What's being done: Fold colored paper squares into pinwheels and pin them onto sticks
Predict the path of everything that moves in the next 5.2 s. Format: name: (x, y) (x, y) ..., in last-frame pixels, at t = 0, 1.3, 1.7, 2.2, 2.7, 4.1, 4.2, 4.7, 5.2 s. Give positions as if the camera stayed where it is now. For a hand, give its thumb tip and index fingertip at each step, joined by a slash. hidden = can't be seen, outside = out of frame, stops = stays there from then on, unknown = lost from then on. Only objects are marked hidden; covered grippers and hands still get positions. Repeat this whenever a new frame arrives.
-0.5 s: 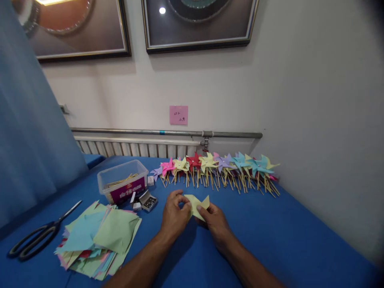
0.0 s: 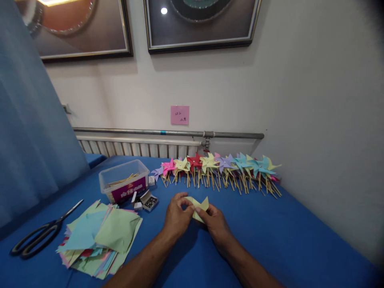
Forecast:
left hand: (191, 207)/(193, 209) (193, 206)/(193, 207) (193, 200)/(189, 201) (197, 208)/(190, 208) (191, 205)/(190, 205) (175, 194)/(176, 197) (160, 191)/(161, 194) (152, 199)/(151, 200) (152, 198)/(151, 200)

